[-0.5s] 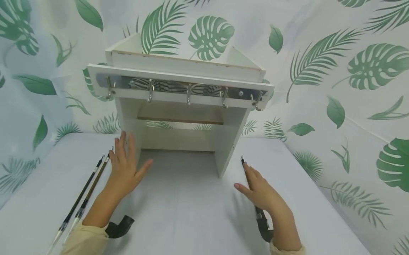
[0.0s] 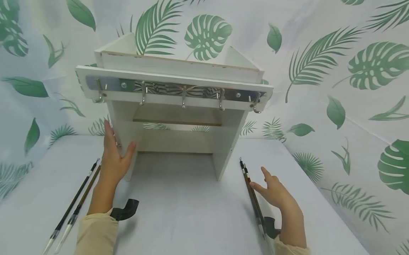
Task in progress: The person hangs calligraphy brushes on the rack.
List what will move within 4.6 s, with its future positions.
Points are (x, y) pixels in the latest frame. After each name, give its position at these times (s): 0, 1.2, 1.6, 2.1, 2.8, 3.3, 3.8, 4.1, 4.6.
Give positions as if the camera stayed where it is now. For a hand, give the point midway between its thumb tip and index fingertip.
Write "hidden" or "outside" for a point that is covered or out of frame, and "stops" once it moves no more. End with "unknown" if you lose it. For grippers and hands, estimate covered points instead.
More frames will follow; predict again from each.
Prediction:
reddish-brown calligraphy brush: (255, 198) (255, 198) (255, 198) (254, 199) (257, 198) (261, 188) (267, 179) (270, 176) (267, 173)
right hand: (262, 175) (268, 191) (268, 194) (262, 193) (263, 192) (267, 181) (273, 169) stops

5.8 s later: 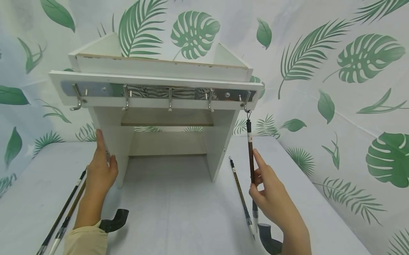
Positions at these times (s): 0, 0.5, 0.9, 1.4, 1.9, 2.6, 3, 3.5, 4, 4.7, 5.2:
reddish-brown calligraphy brush: (252, 174) (250, 173) (247, 171) (239, 161) (234, 157) (233, 154) (232, 151) stops
right hand: (260, 167) (257, 167) (254, 165) (246, 160) (241, 157) (239, 159) (242, 159) (246, 170) (246, 179) (246, 186) (247, 186)

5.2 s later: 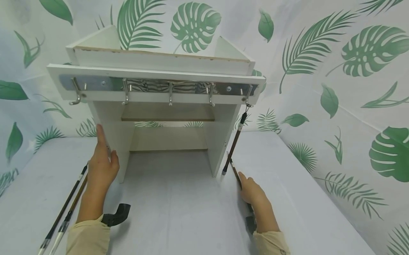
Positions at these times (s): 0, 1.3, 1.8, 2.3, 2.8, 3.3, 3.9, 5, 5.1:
olive-brown calligraphy brush: (243, 191) (249, 179) (253, 168) (256, 160) (257, 152) (256, 148) (253, 144) (246, 145) (244, 146)
right hand: (248, 181) (253, 171) (258, 164) (262, 158) (264, 152) (263, 151) (259, 151) (250, 153) (247, 154)

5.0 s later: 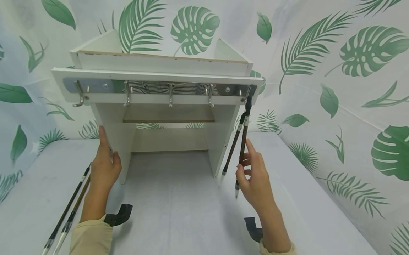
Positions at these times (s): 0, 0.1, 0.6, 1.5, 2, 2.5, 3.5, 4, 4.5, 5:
olive-brown calligraphy brush: (243, 144) (241, 144) (228, 147) (220, 150) (218, 152) (220, 152) (218, 152) (218, 153) (216, 155) (212, 155)
right hand: (249, 153) (247, 154) (234, 158) (229, 162) (227, 163) (228, 163) (227, 164) (227, 164) (226, 165) (221, 165)

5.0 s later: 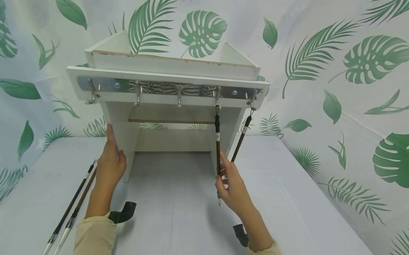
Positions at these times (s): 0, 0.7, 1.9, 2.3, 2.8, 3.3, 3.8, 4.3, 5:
olive-brown calligraphy brush: (218, 156) (213, 152) (203, 147) stops
left hand: (122, 139) (123, 138) (122, 139) (122, 139) (111, 144) (86, 169) (83, 187) (90, 186) (92, 190)
right hand: (226, 166) (221, 162) (252, 130) (243, 132) (236, 138) stops

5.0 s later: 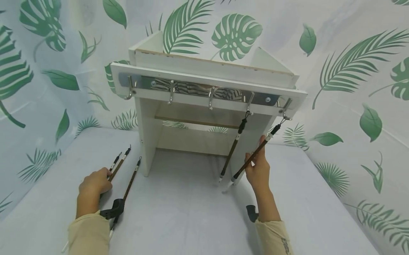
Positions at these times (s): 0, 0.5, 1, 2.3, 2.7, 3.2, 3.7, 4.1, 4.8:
thick brown calligraphy brush: (106, 184) (110, 184) (113, 174) (109, 151) (113, 149) (116, 151) (118, 151) (118, 151) (114, 153)
left hand: (117, 180) (120, 182) (121, 176) (115, 160) (119, 161) (122, 164) (124, 163) (125, 163) (120, 166)

